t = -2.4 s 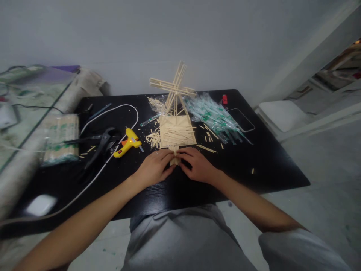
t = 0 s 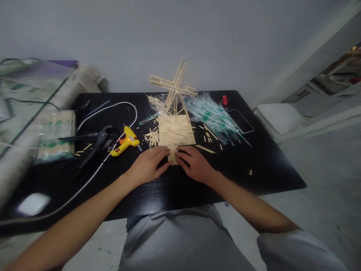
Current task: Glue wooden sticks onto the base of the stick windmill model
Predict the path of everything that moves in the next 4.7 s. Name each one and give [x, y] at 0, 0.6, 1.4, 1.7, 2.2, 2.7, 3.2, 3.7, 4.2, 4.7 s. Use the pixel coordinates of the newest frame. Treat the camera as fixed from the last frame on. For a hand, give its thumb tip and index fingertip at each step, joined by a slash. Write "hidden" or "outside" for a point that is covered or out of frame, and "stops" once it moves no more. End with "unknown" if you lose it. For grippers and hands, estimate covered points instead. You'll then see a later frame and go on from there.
thin wooden stick: [205, 148] [205, 148] [205, 148] [205, 148] [204, 149] [203, 149] [203, 149] [197, 156] [197, 152] [204, 146]
left hand: [169, 163]/[171, 155] [168, 161]/[171, 153] [169, 160]/[171, 154] [169, 161]/[172, 154] [168, 160]/[170, 153] [166, 158]/[168, 153] [165, 157]/[166, 154] [166, 157]/[166, 153] [165, 156]/[166, 151] [165, 157]/[166, 149]
right hand: [178, 159]/[172, 155] [178, 158]/[174, 155] [178, 158]/[173, 155] [178, 158]/[173, 155] [189, 148]/[183, 145] [205, 149]/[202, 146] [207, 148]/[206, 150] [200, 156]/[198, 160] [200, 153]/[198, 155] [207, 147]/[206, 150]

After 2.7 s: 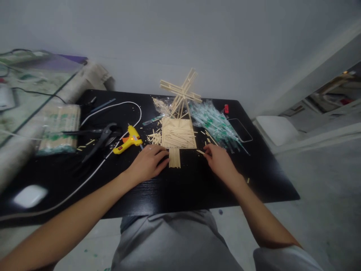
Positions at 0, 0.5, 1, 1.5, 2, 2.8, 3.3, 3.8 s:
thin wooden stick: [204, 154] [204, 153] [198, 160] [197, 156] [205, 151] [185, 157] stops
right hand: [206, 154]/[203, 151] [207, 153]/[206, 155] [201, 160]/[198, 164] [200, 157]/[199, 159] [208, 152]/[206, 155] [186, 158]/[185, 158] [182, 156]/[183, 155] [183, 155]/[182, 157]

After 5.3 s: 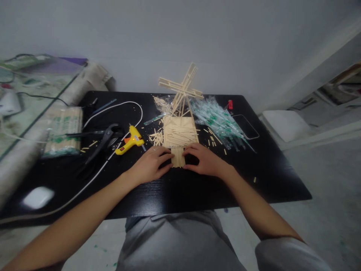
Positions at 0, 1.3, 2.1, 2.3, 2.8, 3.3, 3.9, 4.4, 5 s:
thin wooden stick: hidden hidden hidden hidden hidden [188, 141] [190, 152] [188, 154] [187, 157]
thin wooden stick: hidden hidden hidden hidden hidden hidden [178, 156] [176, 160] [177, 163]
left hand: [171, 164]/[175, 158] [167, 158]/[170, 155] stops
right hand: [184, 167]/[182, 158] [188, 146]/[185, 147] [189, 146]/[187, 148] [189, 146]/[187, 148] [189, 146]/[188, 148] [193, 143]/[190, 146] [197, 156]/[195, 159] [194, 158]/[192, 160] [186, 164]/[187, 162]

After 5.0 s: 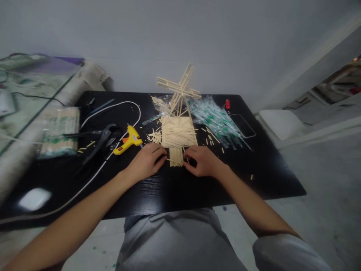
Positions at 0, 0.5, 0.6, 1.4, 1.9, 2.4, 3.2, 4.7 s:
thin wooden stick: [175, 162] [175, 162] [174, 162] [175, 161] [174, 160] [166, 150] hidden [163, 156]
left hand: [166, 157]/[168, 156] [168, 161]/[172, 156] [168, 161]/[172, 157] [168, 163]/[174, 157] [168, 161]/[171, 158] [160, 153]/[160, 153] [159, 159]/[157, 161] [161, 160]/[159, 163]
right hand: [185, 162]/[186, 161] [188, 159]/[184, 158] [188, 159]/[183, 158] [187, 159]/[184, 159] [185, 159]/[183, 158] [188, 153]/[186, 154] [186, 156]/[183, 156] [186, 151]/[184, 147]

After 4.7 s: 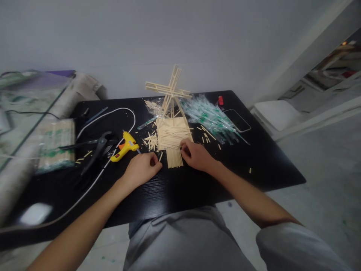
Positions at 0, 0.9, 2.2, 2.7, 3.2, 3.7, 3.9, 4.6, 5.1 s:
left hand: [158, 163]/[157, 166] [159, 171]/[165, 164] [165, 168]/[168, 159] [166, 168]/[169, 158] [166, 168]/[170, 158] [166, 168]/[171, 158] [166, 169]/[171, 158] [166, 168]/[170, 156] [164, 157]/[164, 145]
right hand: [183, 151]/[181, 148] [183, 152]/[180, 150] [182, 153]/[180, 153] [178, 156]/[179, 155] [177, 155]/[174, 153] [175, 156]/[172, 152] [176, 156]/[173, 152] [180, 151]/[176, 150] [182, 149]/[179, 151]

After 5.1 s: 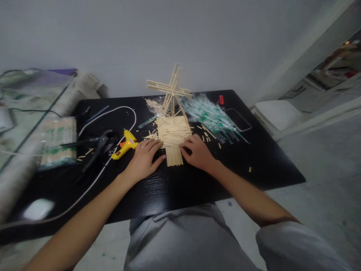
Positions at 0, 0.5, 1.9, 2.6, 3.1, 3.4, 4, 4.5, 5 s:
left hand: [164, 156]/[165, 143] [166, 157]/[165, 145] [167, 159]/[168, 146] stops
right hand: [182, 147]/[180, 150] [181, 148]/[179, 150] [180, 147]/[180, 149] [181, 146]/[181, 147] [183, 145]/[184, 147] [182, 145]/[183, 147] [182, 146]/[183, 149] [194, 151]/[194, 155] [194, 158]/[195, 161]

